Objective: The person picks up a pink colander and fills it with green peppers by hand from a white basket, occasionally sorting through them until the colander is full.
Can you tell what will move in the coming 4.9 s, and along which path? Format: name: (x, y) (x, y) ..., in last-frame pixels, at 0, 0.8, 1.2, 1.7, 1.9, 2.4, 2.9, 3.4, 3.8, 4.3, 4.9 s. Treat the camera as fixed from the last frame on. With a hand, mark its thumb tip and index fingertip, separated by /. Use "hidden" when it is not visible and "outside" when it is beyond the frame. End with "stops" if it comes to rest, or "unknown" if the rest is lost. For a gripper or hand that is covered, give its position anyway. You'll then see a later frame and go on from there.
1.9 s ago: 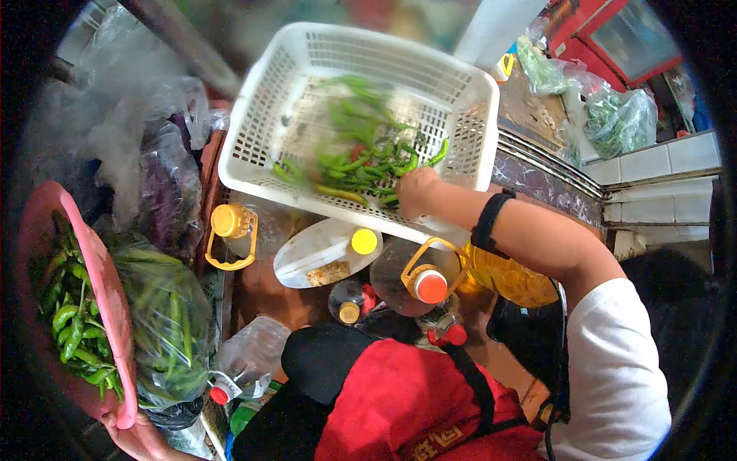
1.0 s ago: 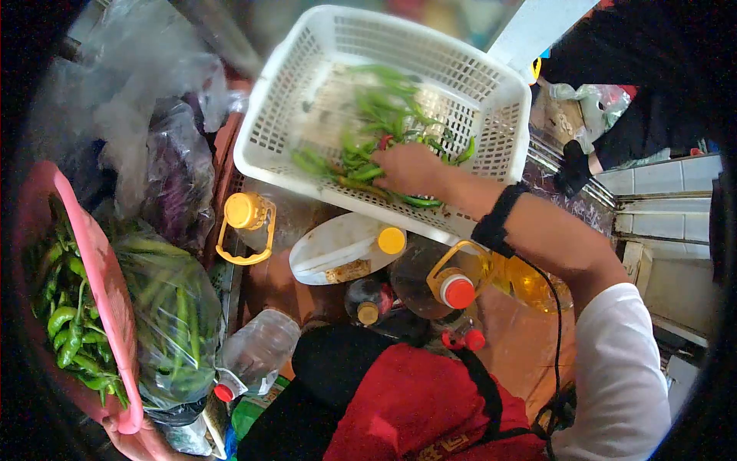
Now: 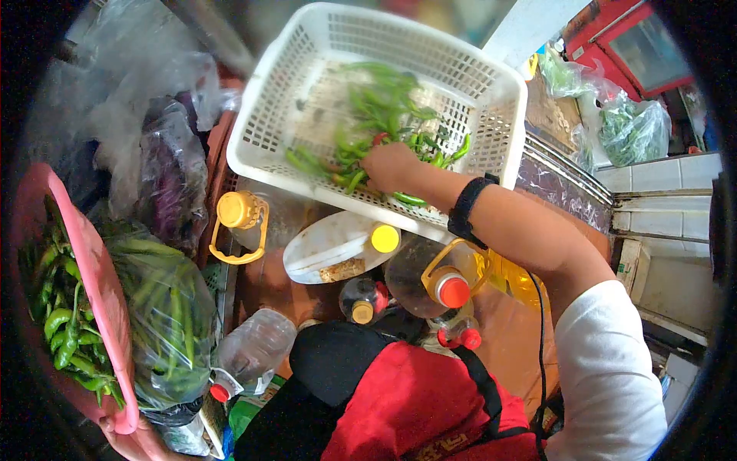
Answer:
pink colander: (76, 300) (78, 299) (78, 300) (75, 298) (76, 298) (77, 299) (81, 294) (85, 294) (84, 300) (79, 312) (61, 342)
bunch of long green peppers: (368, 173) (402, 191) (403, 187) (358, 175) (357, 170) (349, 163) (373, 122) (328, 107) (295, 85) (318, 71) hidden
yellow-brown pepper: (357, 184) (357, 184) (357, 184) hidden hidden hidden (377, 146) (344, 121) (323, 93) (325, 170) (325, 170)
right hand: (377, 181)/(380, 175) (414, 211)/(411, 190) (411, 202)/(415, 188) (371, 187)/(371, 175) (368, 182)/(371, 170) (366, 175)/(360, 156) (379, 146)/(350, 138) (330, 113)/(290, 105) (281, 112)/(275, 83) (317, 98)/(310, 65) unknown

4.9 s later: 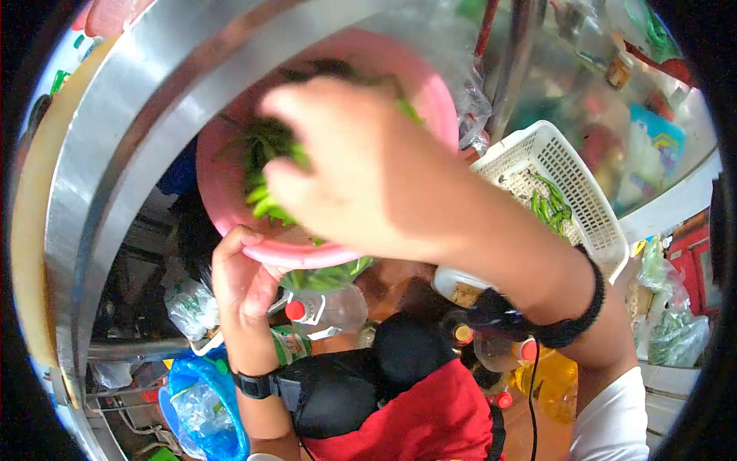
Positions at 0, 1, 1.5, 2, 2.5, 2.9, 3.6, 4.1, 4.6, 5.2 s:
pink colander: (305, 144) (258, 154) (234, 169) (228, 171) (230, 167) (245, 158) (268, 144) (268, 148) (265, 151) (265, 143)
bunch of curved green peppers: hidden (553, 192) (551, 190) (562, 183) (574, 251) (577, 230) (557, 235) (577, 214) (556, 206) (534, 207)
left hand: (252, 236)/(267, 207) (179, 232)/(192, 213) (163, 232)/(178, 215) (156, 238)/(172, 222) (154, 234)/(172, 218) (168, 229)/(183, 214) (188, 229)/(197, 208) (188, 232)/(199, 212) (185, 233)/(193, 216) (187, 233)/(193, 205)
right hand: (293, 161)/(295, 126) (566, 217)/(565, 216) (553, 195)/(555, 191) (560, 191)/(561, 193) (575, 257)/(581, 253) (572, 233)/(565, 234) (554, 244)/(555, 234) (569, 208)/(566, 212) (555, 214)/(561, 213) (540, 213)/(545, 208)

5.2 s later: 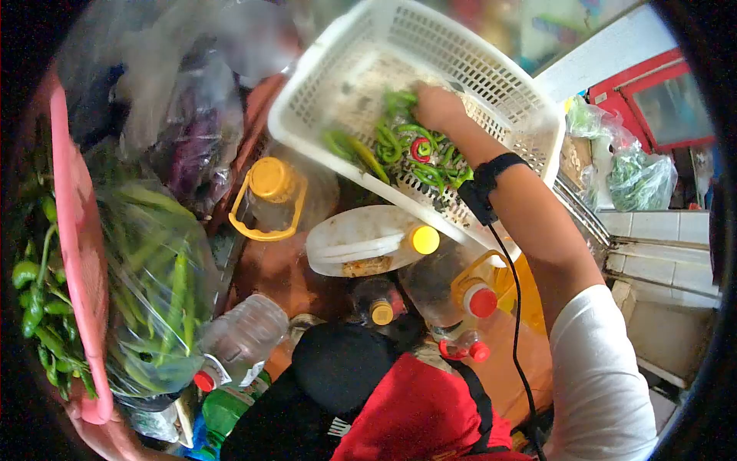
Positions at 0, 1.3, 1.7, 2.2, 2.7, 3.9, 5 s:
pink colander: (60, 254) (42, 252) (43, 251) (43, 255) (51, 253) (63, 258) (68, 258)
bunch of curved green peppers: (405, 103) (345, 146) (375, 91) (336, 126) (367, 123) (474, 147) (529, 99)
left hand: (76, 401)/(60, 371) (74, 401)/(70, 399) (76, 401)/(72, 398) (77, 405)/(53, 370) unknown
right hand: (416, 107)/(422, 98) (361, 159)/(360, 151) (378, 108)/(392, 112) (355, 130)/(353, 125) (383, 133)/(388, 122) (446, 136)/(456, 146) (513, 88)/(511, 83)

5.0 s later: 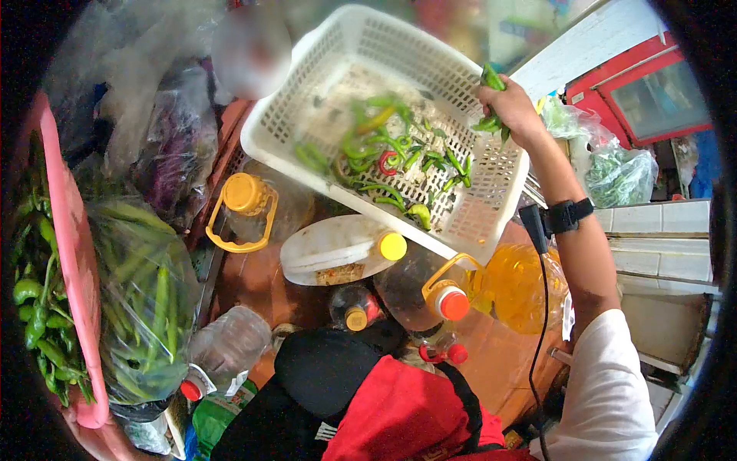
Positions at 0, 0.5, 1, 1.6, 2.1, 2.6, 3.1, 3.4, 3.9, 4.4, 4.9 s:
bunch of curved green peppers: (495, 104) (458, 134) (385, 123) (390, 131) (442, 128) (465, 135) (475, 135) (471, 131) (382, 105) (380, 100) (348, 106)
right hand: (478, 93)/(477, 89) (446, 129)/(452, 134) (387, 140)/(387, 126) (389, 144)/(389, 125) (416, 120)/(415, 112) (452, 123)/(445, 110) (464, 123)/(446, 111) (468, 117)/(441, 106) (381, 117)/(380, 103) (371, 114)/(377, 104) (353, 113)/(364, 102)

